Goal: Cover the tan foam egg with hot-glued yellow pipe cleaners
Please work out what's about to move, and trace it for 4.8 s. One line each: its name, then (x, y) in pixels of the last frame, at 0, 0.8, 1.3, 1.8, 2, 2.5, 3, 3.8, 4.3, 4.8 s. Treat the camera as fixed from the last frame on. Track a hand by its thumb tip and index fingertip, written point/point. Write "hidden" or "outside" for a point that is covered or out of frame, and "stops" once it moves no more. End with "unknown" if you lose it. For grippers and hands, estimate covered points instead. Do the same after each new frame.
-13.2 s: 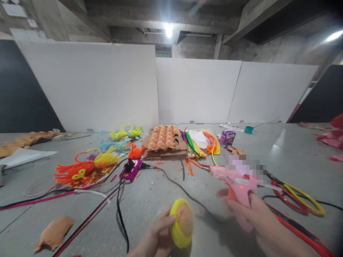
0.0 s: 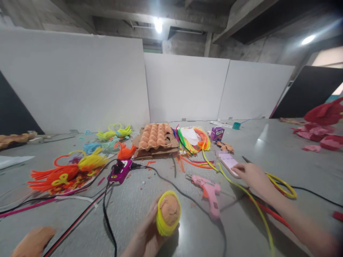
tan foam egg wrapped in yellow pipe cleaners: (168, 213) (177, 231) (179, 237) (179, 236) (178, 236) (177, 234) (177, 235) (174, 229) (172, 227) (171, 222)
long yellow pipe cleaner: (251, 197) (209, 167) (185, 202) (233, 207) (234, 207) (235, 207) (234, 207) (234, 207) (234, 208) (232, 212)
left hand: (161, 205)/(164, 195) (170, 220)/(176, 205) (174, 225)/(181, 213) (172, 226)/(181, 213) (171, 225)/(179, 213) (171, 224)/(177, 211) (172, 228)/(178, 212) (170, 218)/(175, 207) (167, 219)/(170, 205) (169, 233)/(168, 201)
right hand: (229, 171)/(231, 173) (215, 168)/(210, 165) (196, 201)/(186, 204) (198, 206)/(186, 206) (197, 209)/(185, 211) (198, 217)/(186, 214) (200, 216)/(187, 211) (195, 219)/(184, 218) (192, 215)/(181, 222) (179, 225)/(178, 212)

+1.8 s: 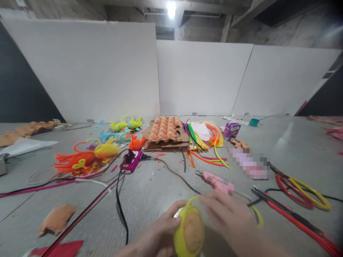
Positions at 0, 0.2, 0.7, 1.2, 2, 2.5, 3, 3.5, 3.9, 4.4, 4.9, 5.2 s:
tan foam egg wrapped in yellow pipe cleaners: (190, 231) (189, 231) (188, 228) (188, 229) (184, 223) (183, 220) (182, 216) (182, 217) (181, 218) (180, 219) (182, 216) (181, 220)
long yellow pipe cleaner: (254, 210) (254, 210) (255, 209) (255, 209) (255, 210) (255, 211) (254, 216) (254, 220) (254, 222) (256, 222) (257, 218) (251, 214)
left hand: (183, 220)/(192, 207) (182, 219)/(190, 207) (182, 218)/(188, 205) (183, 222)/(189, 206) (181, 212)/(186, 201) (178, 212)/(181, 198) (180, 227)/(179, 194) (181, 233)/(179, 200) (181, 223)/(179, 201) (181, 227)/(177, 200) (180, 219)/(175, 202) (179, 212)/(172, 204)
right hand: (212, 204)/(198, 202) (211, 207)/(196, 206) (212, 216)/(197, 209) (214, 215)/(199, 207) (209, 217)/(195, 213) (204, 212)/(192, 217) (191, 220)/(190, 207) (192, 217)/(193, 215) (194, 219)/(191, 219) (196, 222)/(190, 219) (197, 221)/(189, 213) (199, 226)/(191, 212)

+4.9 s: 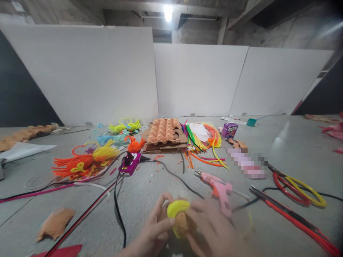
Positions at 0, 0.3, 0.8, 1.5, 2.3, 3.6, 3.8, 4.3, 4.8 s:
tan foam egg wrapped in yellow pipe cleaners: (180, 218) (179, 221) (180, 219) (178, 216) (181, 214) (183, 212) (185, 208) stops
long yellow pipe cleaner: (249, 217) (243, 213) (241, 212) (198, 213) (199, 210) (205, 207) (204, 203) stops
left hand: (178, 221)/(173, 204) (177, 214)/(170, 206) (175, 210)/(168, 206) (171, 206)/(164, 200) (171, 202)/(167, 200) (176, 229)/(182, 202) (177, 222)/(177, 198) (181, 215)/(176, 200) (179, 212)/(174, 201)
right hand: (195, 222)/(187, 214) (196, 227)/(189, 214) (208, 217)/(191, 217) (198, 220)/(187, 212) (201, 224)/(190, 208) (200, 226)/(189, 203) (199, 222)/(191, 199) stops

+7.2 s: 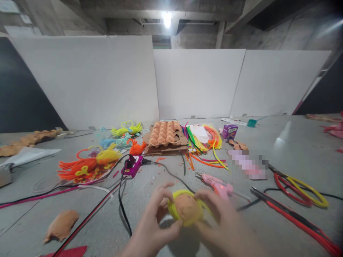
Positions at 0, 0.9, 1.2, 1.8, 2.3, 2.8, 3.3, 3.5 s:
left hand: (178, 223)/(174, 208) (179, 222)/(177, 195) (177, 211)/(174, 198) (174, 211)/(177, 202) (177, 216)/(176, 207) (181, 222)/(178, 192) (185, 227)/(184, 197) (185, 227)/(183, 198)

